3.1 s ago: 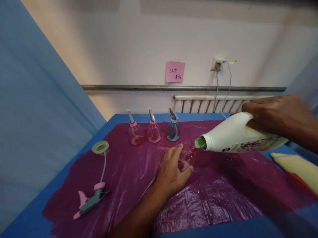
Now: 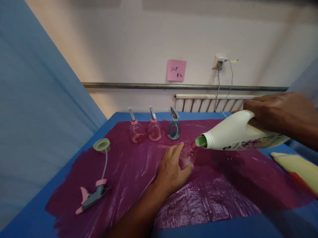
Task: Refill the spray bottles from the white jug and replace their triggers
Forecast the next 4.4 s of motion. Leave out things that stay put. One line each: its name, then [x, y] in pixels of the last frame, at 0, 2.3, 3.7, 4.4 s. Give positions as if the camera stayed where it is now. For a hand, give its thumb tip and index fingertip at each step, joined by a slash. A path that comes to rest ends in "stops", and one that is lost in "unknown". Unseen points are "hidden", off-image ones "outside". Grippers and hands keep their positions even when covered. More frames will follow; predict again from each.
white jug with green spout: [240, 134] [251, 142] stops
pink and gray spray trigger: [93, 196] [87, 209] [177, 100] [184, 128]
right hand: [249, 116]/[250, 116] [98, 217]/[100, 213] [172, 119]/[172, 110] [184, 135]/[181, 130]

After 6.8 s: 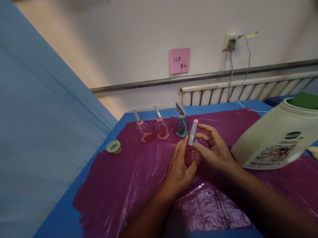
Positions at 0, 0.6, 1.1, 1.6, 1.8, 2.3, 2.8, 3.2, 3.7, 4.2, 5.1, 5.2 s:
clear pink spray bottle: [192, 155] [192, 154] [191, 154] [192, 154] [191, 154] [191, 154] [191, 150] [208, 125] [206, 126] [210, 124] stops
pink and gray spray trigger: [193, 134] [193, 133] [193, 133] [193, 133] [193, 133] [193, 133] [197, 125] [213, 103] [211, 106] [214, 106] stops
clear teal spray bottle: [181, 128] [181, 128] [181, 128] [181, 128] [181, 128] [181, 128] [181, 128] [181, 128] [181, 128] [181, 128] [182, 130] [187, 134]
green and gray spray trigger: [181, 110] [181, 110] [181, 110] [181, 110] [181, 110] [181, 110] [181, 110] [181, 110] [181, 110] [181, 110] [185, 110] [189, 112]
left hand: [194, 162]/[188, 138] [196, 161]/[189, 138] [197, 160]/[189, 136] [197, 160]/[190, 137] [197, 160]/[191, 138] [196, 160]/[189, 136] [193, 157]/[178, 134] [188, 154]/[186, 140] [190, 154]/[192, 157] [192, 154]/[191, 165] [184, 149]/[183, 143] [186, 150]/[176, 137]
right hand: [192, 144]/[197, 126] [195, 144]/[200, 123] [190, 143]/[200, 121] [190, 143]/[200, 121] [191, 145]/[200, 122] [191, 144]/[199, 127] [192, 134]/[200, 125] [209, 111]/[215, 103] [204, 116]/[210, 103] [190, 119]/[193, 110] [181, 117]/[185, 107] [183, 122]/[190, 108]

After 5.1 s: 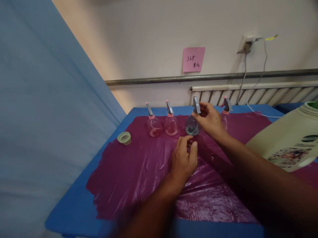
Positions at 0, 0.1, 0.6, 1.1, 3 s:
clear teal spray bottle: [192, 126] [198, 130] [205, 156] [202, 155] [208, 156]
green and gray spray trigger: [196, 106] [202, 108] [211, 137] [208, 137] hidden
left hand: [194, 144]/[194, 138] [196, 144]/[187, 132] [212, 160]/[210, 146] [210, 160]/[203, 140] [215, 165]/[209, 144]
right hand: [192, 114]/[196, 104] [195, 117]/[202, 105] [204, 148]/[212, 129] [206, 148]/[216, 124] unknown

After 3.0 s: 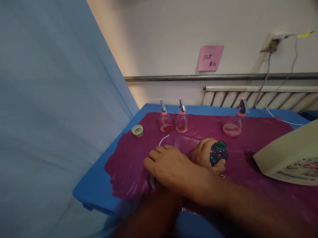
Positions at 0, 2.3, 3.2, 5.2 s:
white jug with green spout: [296, 156] outside [309, 140] hidden
clear teal spray bottle: [218, 154] [213, 148] [216, 148] [218, 149]
left hand: [224, 164]/[220, 142] [216, 157]/[208, 135] [217, 159]/[215, 133] [217, 160]/[216, 136]

